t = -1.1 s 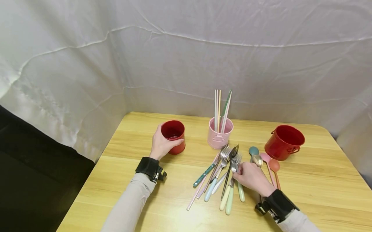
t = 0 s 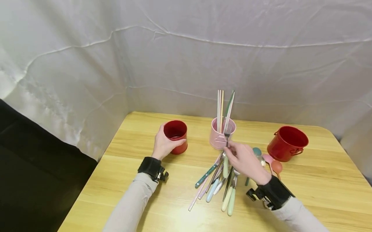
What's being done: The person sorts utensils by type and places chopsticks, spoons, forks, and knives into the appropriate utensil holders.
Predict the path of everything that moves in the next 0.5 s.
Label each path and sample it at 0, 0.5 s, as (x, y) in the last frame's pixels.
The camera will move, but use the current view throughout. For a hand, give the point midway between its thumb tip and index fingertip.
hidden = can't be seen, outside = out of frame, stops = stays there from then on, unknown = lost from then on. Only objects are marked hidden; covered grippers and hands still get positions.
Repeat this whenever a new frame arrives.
fork with pale green handle: (226, 153) (198, 122)
right hand: (227, 152) (197, 124)

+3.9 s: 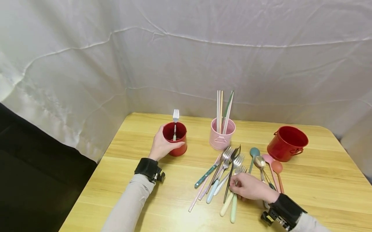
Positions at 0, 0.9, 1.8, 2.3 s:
fork with pale yellow handle: (232, 191) (240, 173) (212, 137) (195, 114)
right hand: (232, 189) (239, 171) (214, 138) (197, 115)

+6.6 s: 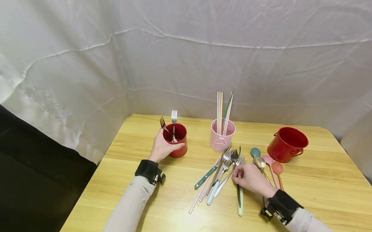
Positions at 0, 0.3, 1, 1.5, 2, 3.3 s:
black fork: (237, 177) (238, 177) (239, 177) (240, 171) (224, 154) (183, 124)
right hand: (235, 178) (238, 175) (235, 171) (237, 165) (221, 152) (181, 124)

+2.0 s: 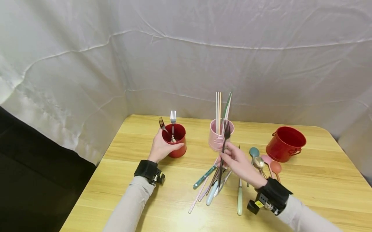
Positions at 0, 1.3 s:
black fork: (223, 153) (182, 125)
right hand: (220, 152) (180, 125)

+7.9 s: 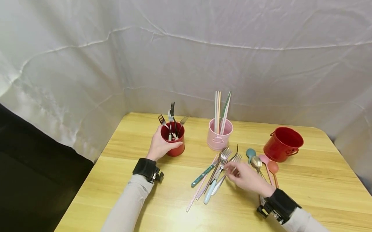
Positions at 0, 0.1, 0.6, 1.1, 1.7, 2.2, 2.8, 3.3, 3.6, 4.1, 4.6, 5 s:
silver steel fork: (225, 176) (225, 176) (225, 176) (227, 178) (231, 179) (233, 180) (236, 165) (218, 149) (203, 131) (187, 113) (179, 124) (175, 127)
right hand: (227, 172) (227, 174) (223, 178) (225, 179) (228, 182) (231, 182) (235, 169) (217, 151) (204, 137) (185, 117) (185, 126) (196, 142)

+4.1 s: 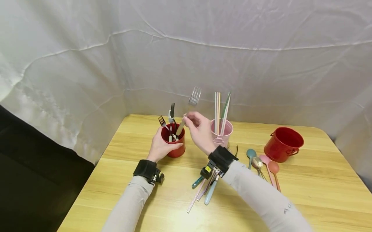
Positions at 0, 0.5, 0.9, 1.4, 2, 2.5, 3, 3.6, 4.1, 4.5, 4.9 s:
silver steel fork: (187, 114) (179, 125) (175, 128) stops
fork with light blue handle: (216, 181) (216, 181) (216, 181) (216, 181) (216, 181) (216, 181) (218, 184) (226, 182) (223, 175) (210, 158) (197, 140)
right hand: (185, 118) (185, 127) (197, 143) (215, 162) (222, 175) (217, 182) (215, 183) (222, 183) (219, 176) (211, 158) (198, 136)

